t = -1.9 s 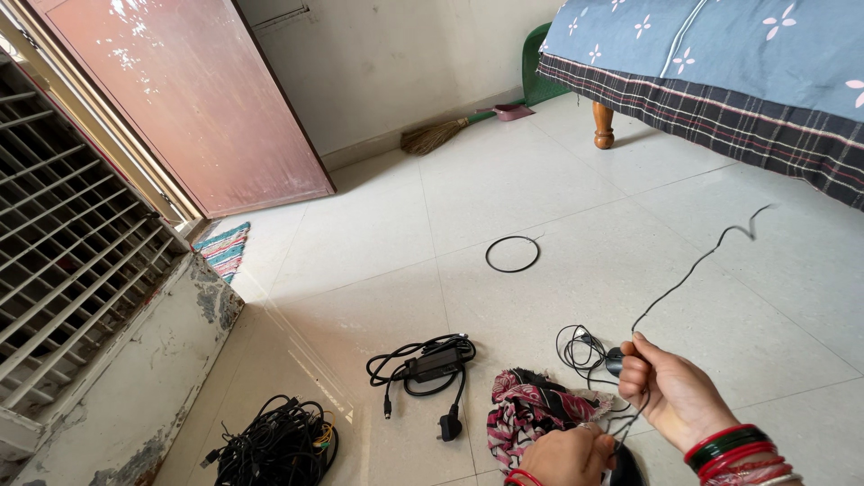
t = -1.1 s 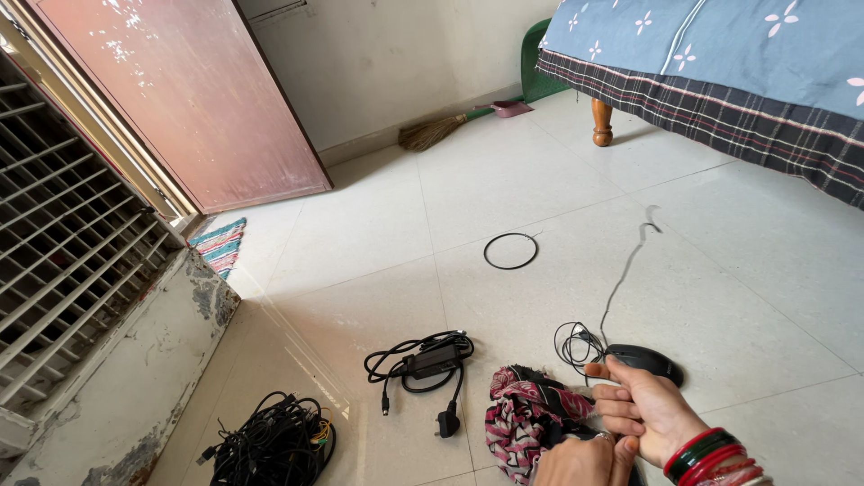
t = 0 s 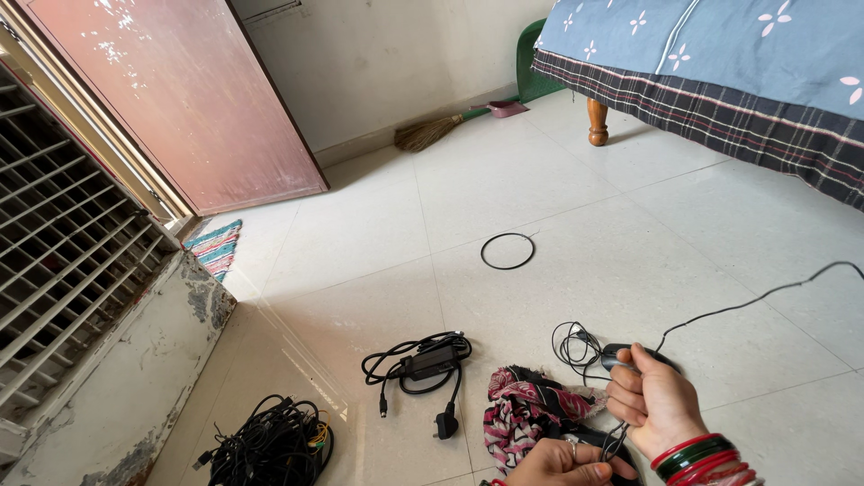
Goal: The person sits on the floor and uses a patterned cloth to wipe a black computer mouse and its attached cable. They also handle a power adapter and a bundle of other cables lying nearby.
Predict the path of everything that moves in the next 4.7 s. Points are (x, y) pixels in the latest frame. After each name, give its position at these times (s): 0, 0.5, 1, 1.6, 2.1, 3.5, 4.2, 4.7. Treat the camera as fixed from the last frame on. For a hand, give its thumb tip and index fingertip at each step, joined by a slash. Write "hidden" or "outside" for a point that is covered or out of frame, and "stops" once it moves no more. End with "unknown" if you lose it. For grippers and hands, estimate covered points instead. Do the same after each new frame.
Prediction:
thin black cable: (667, 332) (630, 334) (599, 302) (556, 366) (552, 357) (471, 356) (462, 335) (468, 361)
left hand: (606, 469)/(625, 474) (607, 441)/(601, 453) (552, 405)/(549, 436) (541, 378)/(549, 386) (539, 373)/(544, 369) (444, 325)/(460, 319) (469, 329)/(481, 325) (421, 317)/(449, 324)
right hand: (638, 344)/(623, 358) (603, 356)/(589, 374) (577, 374)/(567, 359) (565, 365)/(571, 370) (561, 371)/(558, 358) (511, 417)/(506, 384) (527, 394)/(515, 405) (524, 399)/(524, 415)

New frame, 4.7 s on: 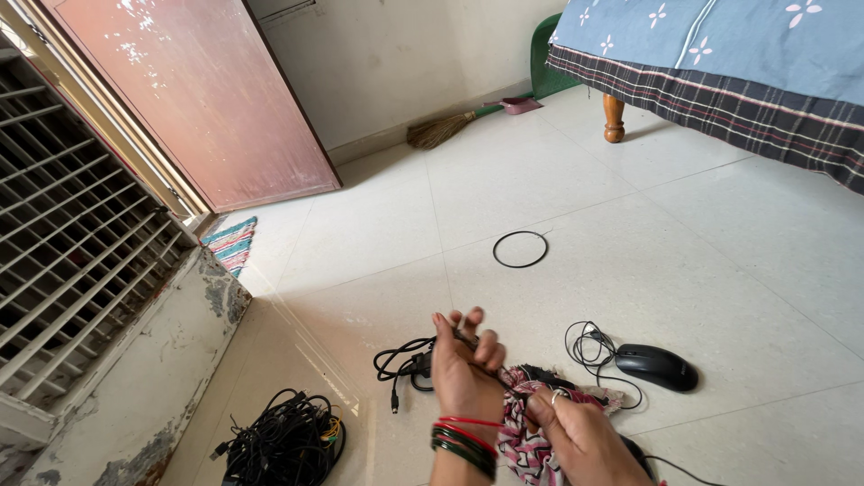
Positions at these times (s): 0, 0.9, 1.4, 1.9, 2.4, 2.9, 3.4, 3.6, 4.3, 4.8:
thin black cable: (478, 358) (498, 321) (461, 306) (498, 312) (563, 375) (566, 384) (539, 382) (537, 366) (575, 408) (572, 414)
left hand: (432, 313)/(460, 321) (505, 320)/(528, 323) (471, 304)/(491, 311) (514, 323)/(523, 342) (568, 390)/(564, 408) (571, 416)/(566, 435) (544, 410)/(537, 444) (545, 379)/(533, 416) (584, 430)/(543, 463) (581, 433)/(559, 439)
right hand: (535, 397)/(535, 413) (550, 384)/(542, 395) (543, 408)/(547, 409) (542, 425)/(544, 428) (569, 439)/(595, 445) (569, 447)/(584, 433) (607, 421)/(584, 417) (581, 422)/(604, 431) (586, 414)/(581, 394) (576, 413)/(571, 401)

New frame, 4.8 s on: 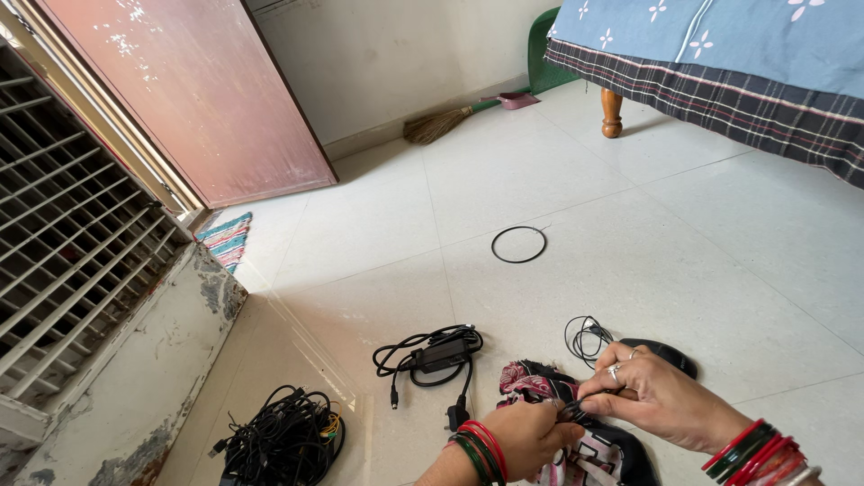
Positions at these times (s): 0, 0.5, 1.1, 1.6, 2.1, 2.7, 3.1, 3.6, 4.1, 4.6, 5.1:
thin black cable: (572, 409) (579, 407) (578, 397) (559, 366) (575, 350) (575, 337) (570, 335) (559, 338) (556, 334) (521, 314) (496, 323)
left hand: (581, 428)/(559, 434) (582, 424)/(564, 439) (581, 416)/(567, 409) (557, 392)/(554, 401) (571, 372)/(566, 359) (574, 353)/(563, 344) (588, 341)/(572, 345) (562, 341)/(577, 355) (548, 331)/(578, 346) (508, 304)/(536, 329) (517, 299)/(518, 349)
right hand: (576, 408)/(571, 396) (584, 419)/(587, 406) (592, 388)/(583, 389) (579, 372)/(575, 370) (597, 344)/(596, 389) (590, 336)/(580, 371) (596, 344)/(565, 363) (583, 346)/(559, 379) (581, 347)/(567, 363) (547, 377)/(546, 378) (532, 398)/(532, 396)

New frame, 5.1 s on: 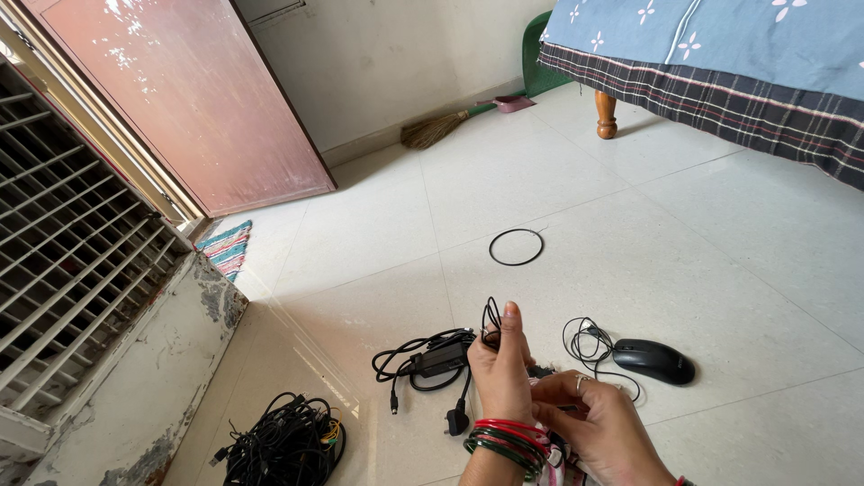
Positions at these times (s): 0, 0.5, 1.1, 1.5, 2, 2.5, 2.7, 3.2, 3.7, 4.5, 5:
thin black cable: (493, 328) (493, 357) (506, 366) (511, 358) (514, 361) (518, 361) (523, 369) (519, 377) (519, 375) (526, 371) (529, 376)
left hand: (513, 303)/(515, 353) (483, 304)/(484, 358) (474, 306)/(486, 353) (478, 296)/(492, 350) (486, 297)/(501, 337) (502, 335)/(517, 338) (510, 340)/(517, 344) (493, 335)/(512, 352) (517, 335)/(522, 350) (528, 338)/(539, 352) (520, 339)/(542, 352)
right hand: (530, 402)/(531, 400) (523, 404)/(529, 388) (546, 392)/(544, 429) (557, 384)/(575, 432) (558, 375)/(556, 423) (542, 395)/(542, 374) (556, 390)/(567, 394) (546, 380)/(567, 429) (544, 391)/(546, 428) (544, 395)/(568, 429) (546, 403)/(565, 435)

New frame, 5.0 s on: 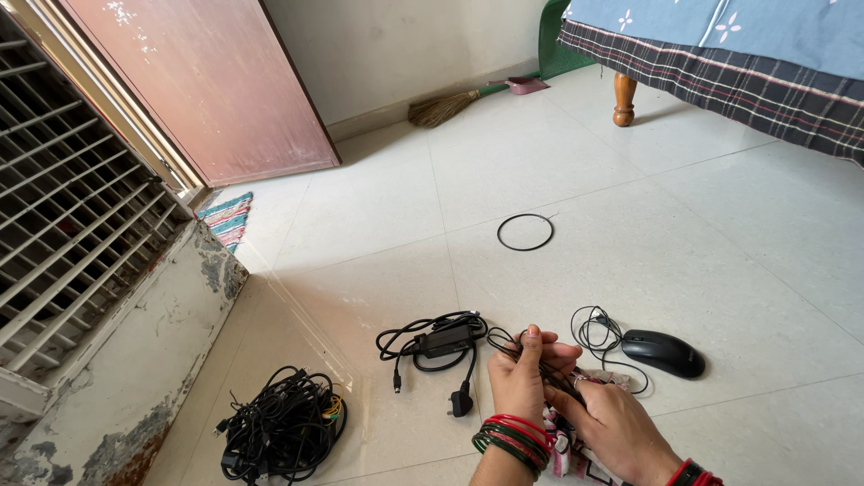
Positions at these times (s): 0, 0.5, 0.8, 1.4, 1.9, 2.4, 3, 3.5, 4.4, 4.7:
thin black cable: (537, 362) (538, 355) (505, 369) (374, 371) (346, 377) hidden hidden hidden hidden hidden
black wired computer mouse: (663, 352) (663, 352) (663, 352) (663, 352) (663, 352) (663, 352) (663, 352) (663, 352) (663, 352) (616, 331)
left hand: (531, 325)/(552, 339) (521, 335)/(508, 325) (491, 352)/(487, 346) (340, 362)/(349, 357) (353, 387)/(323, 358) (344, 397)/(321, 365) (414, 382)/(404, 374) (460, 387)/(477, 409) (490, 410)/(481, 397) (524, 390)/(511, 369)
right hand: (554, 389)/(571, 422) (571, 367)/(581, 384) (541, 381)/(547, 384) (408, 382)/(394, 361) (363, 384)/(345, 349) (385, 324)/(377, 325) (431, 311)/(401, 326) (496, 335)/(462, 353) (583, 366)/(595, 340) (594, 355)/(592, 349)

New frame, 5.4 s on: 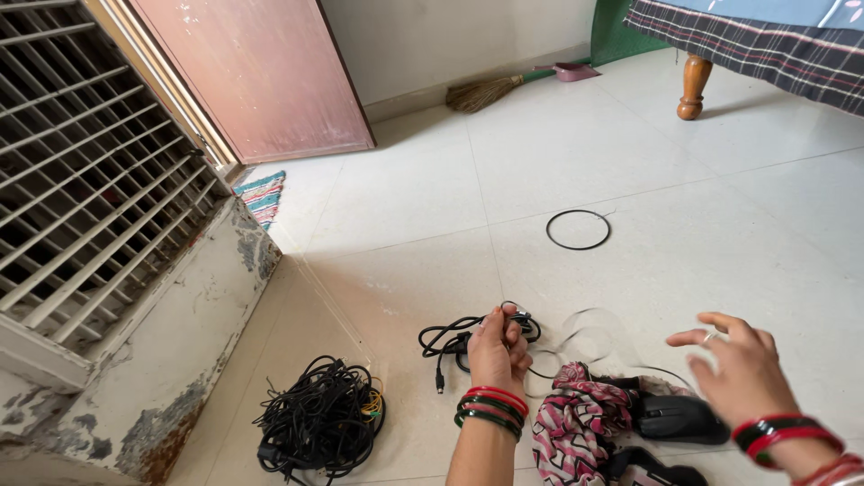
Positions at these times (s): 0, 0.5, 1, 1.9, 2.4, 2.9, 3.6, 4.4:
pink and black patterned cloth: (586, 427) (617, 416) (682, 403) (757, 451) (758, 461) (766, 465) (716, 458) (767, 458)
black wired computer mouse: (679, 420) (768, 476) outside outside outside hidden hidden outside
left hand: (499, 309)/(511, 313) (553, 303)/(570, 310) (623, 346)/(619, 332) (593, 352)/(587, 356) (589, 349)/(581, 350) (598, 364)/(583, 366) (609, 387)/(611, 389) (562, 377)/(560, 385)
right hand: (689, 353)/(672, 339) (625, 460)/(629, 454) (657, 378)/(640, 295) (712, 369)/(713, 325) (715, 371)/(718, 325) (715, 372)/(719, 327) (652, 416)/(629, 361) (743, 371)/(731, 340)

